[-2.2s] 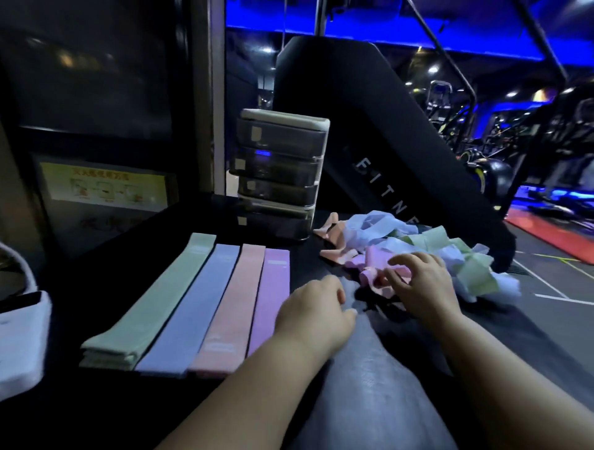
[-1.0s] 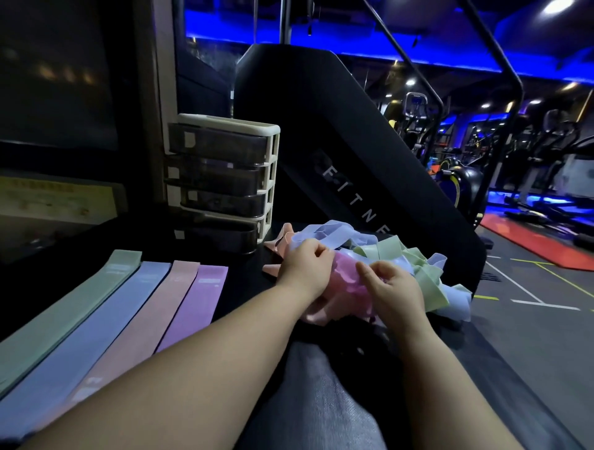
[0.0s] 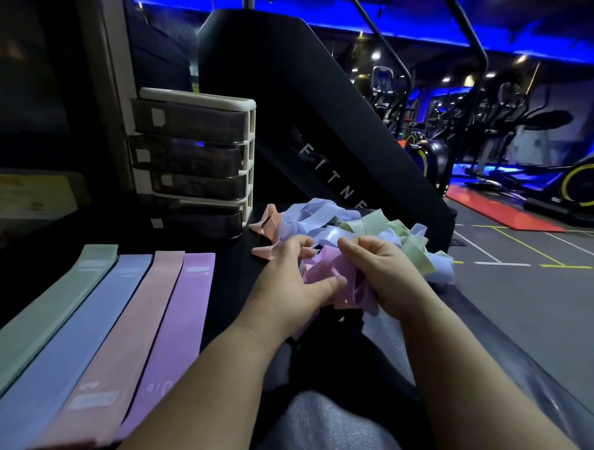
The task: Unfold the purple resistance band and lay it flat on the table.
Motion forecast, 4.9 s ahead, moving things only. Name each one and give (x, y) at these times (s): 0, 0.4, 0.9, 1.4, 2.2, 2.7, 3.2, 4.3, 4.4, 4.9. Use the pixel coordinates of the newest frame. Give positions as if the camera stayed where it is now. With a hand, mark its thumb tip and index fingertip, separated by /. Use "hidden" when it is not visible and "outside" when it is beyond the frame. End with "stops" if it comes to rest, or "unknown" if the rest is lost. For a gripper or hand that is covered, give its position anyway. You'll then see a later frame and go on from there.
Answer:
purple resistance band: (332, 274) (318, 275) (307, 267) (308, 265) (320, 268) (309, 276) (323, 279) (399, 245) (393, 254) (320, 311)
left hand: (343, 277)/(318, 241) (310, 242)/(309, 250) (295, 222)/(300, 238) (303, 230)/(305, 237) (290, 244)/(295, 243) (289, 236)/(300, 228) (317, 259)/(326, 238) (314, 261)/(317, 260) (312, 266)/(316, 261) (301, 288)/(323, 263)
right hand: (340, 237)/(339, 265) (340, 265)/(336, 253) (312, 285)/(315, 252) (373, 231)/(361, 234) (389, 223)/(394, 232) (323, 257)/(334, 247) (331, 246)/(325, 253) (459, 191)/(457, 189) (445, 197)/(439, 195) (328, 275)/(345, 299)

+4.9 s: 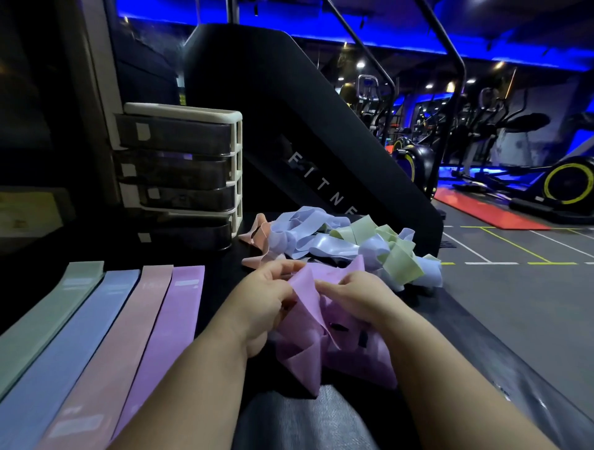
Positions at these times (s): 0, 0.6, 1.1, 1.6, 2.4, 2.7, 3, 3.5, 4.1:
purple resistance band: (311, 320) (310, 326) (335, 290) (336, 316) (338, 312) (348, 297) (339, 305) (334, 319) (337, 308)
left hand: (291, 298)/(311, 271) (303, 303)/(305, 279) (295, 289)/(299, 295) (313, 320)/(299, 326) (327, 324)/(307, 320) (327, 282)/(302, 305) (308, 287)/(292, 301) (311, 313)/(294, 328) (303, 303)/(296, 319)
right hand: (317, 284)/(335, 307) (311, 290)/(332, 300) (377, 235)/(370, 239) (350, 274)/(382, 259) (332, 283)/(350, 294) (371, 242)/(378, 263) (353, 266)/(371, 290) (326, 282)/(351, 314) (354, 254)/(348, 259)

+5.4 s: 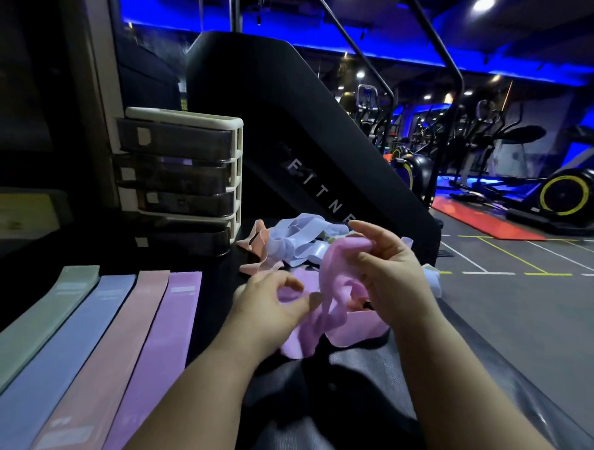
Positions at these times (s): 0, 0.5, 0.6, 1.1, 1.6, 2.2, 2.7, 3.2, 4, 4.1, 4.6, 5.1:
purple resistance band: (332, 283) (313, 272) (311, 279) (332, 274) (346, 291) (358, 309) (333, 317) (211, 337) hidden hidden hidden hidden
left hand: (325, 295)/(307, 290) (301, 266)/(310, 261) (299, 266)/(311, 260) (339, 303)/(334, 286) (351, 318)/(344, 294) (349, 351)/(348, 345) (278, 375)/(287, 369) outside/(127, 438) unknown
right hand: (348, 256)/(348, 228) (344, 236)/(325, 246) (337, 237)/(324, 253) (334, 245)/(333, 235) (381, 225)/(380, 228) (408, 253)/(401, 251) (403, 256)/(395, 252) (290, 248)/(288, 247) unknown

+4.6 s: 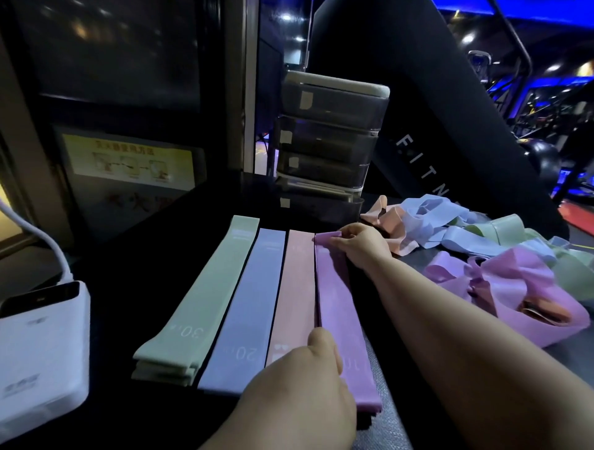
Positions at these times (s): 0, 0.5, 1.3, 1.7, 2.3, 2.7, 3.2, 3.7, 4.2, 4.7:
purple resistance band: (522, 289) (522, 289) (522, 289) (522, 289) (515, 294) (505, 296) (517, 279) (520, 305) (525, 311) (529, 321)
peach resistance band: (546, 311) (546, 311) (546, 311) (546, 311) (546, 311) (546, 311) (561, 310) (571, 320) hidden hidden

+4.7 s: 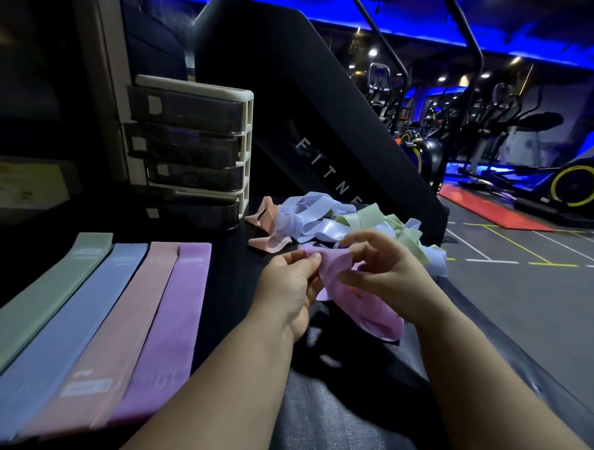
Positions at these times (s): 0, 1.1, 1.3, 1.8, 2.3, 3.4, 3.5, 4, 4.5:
purple resistance band: (357, 295) (359, 281) (363, 280) (347, 284) (366, 271) (342, 282) (347, 284) (374, 264) (377, 264)
left hand: (319, 256)/(318, 250) (355, 262)/(357, 254) (364, 278)/(366, 273) (358, 260)/(360, 256) (374, 288)/(368, 290) (363, 263)/(349, 262) (374, 280)/(352, 261) (335, 273)/(338, 278) (334, 262)/(347, 263)
right hand: (336, 282)/(341, 247) (364, 264)/(370, 247) (377, 252)/(379, 221) (352, 245)/(340, 244) (392, 224)/(390, 223) (361, 246)/(359, 236) (374, 244)/(371, 232) (434, 235)/(437, 227) (445, 244)/(442, 239)

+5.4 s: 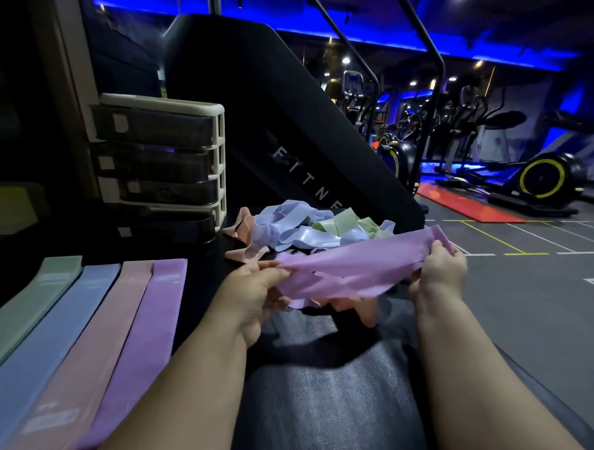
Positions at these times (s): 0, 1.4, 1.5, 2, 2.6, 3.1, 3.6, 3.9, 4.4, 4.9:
purple resistance band: (362, 267) (372, 281) (373, 280) (372, 274) (367, 286) (245, 304) (162, 321) (154, 331) (160, 340) (158, 343)
left hand: (288, 274)/(287, 267) (308, 306)/(300, 299) (308, 296)/(302, 295) (308, 306)/(296, 305) (304, 330)/(297, 319) (168, 412)/(136, 428) (80, 388)/(74, 398) (82, 393)/(88, 408) (109, 395)/(94, 425) (105, 393)/(76, 446)
right hand: (437, 244)/(438, 237) (449, 247)/(453, 243) (451, 245)/(454, 244) (444, 238)/(450, 242) (438, 231)/(443, 236) (311, 200)/(313, 205) (199, 218)/(203, 231) (174, 246)/(177, 251) (167, 251)/(181, 260) (162, 258)/(183, 266)

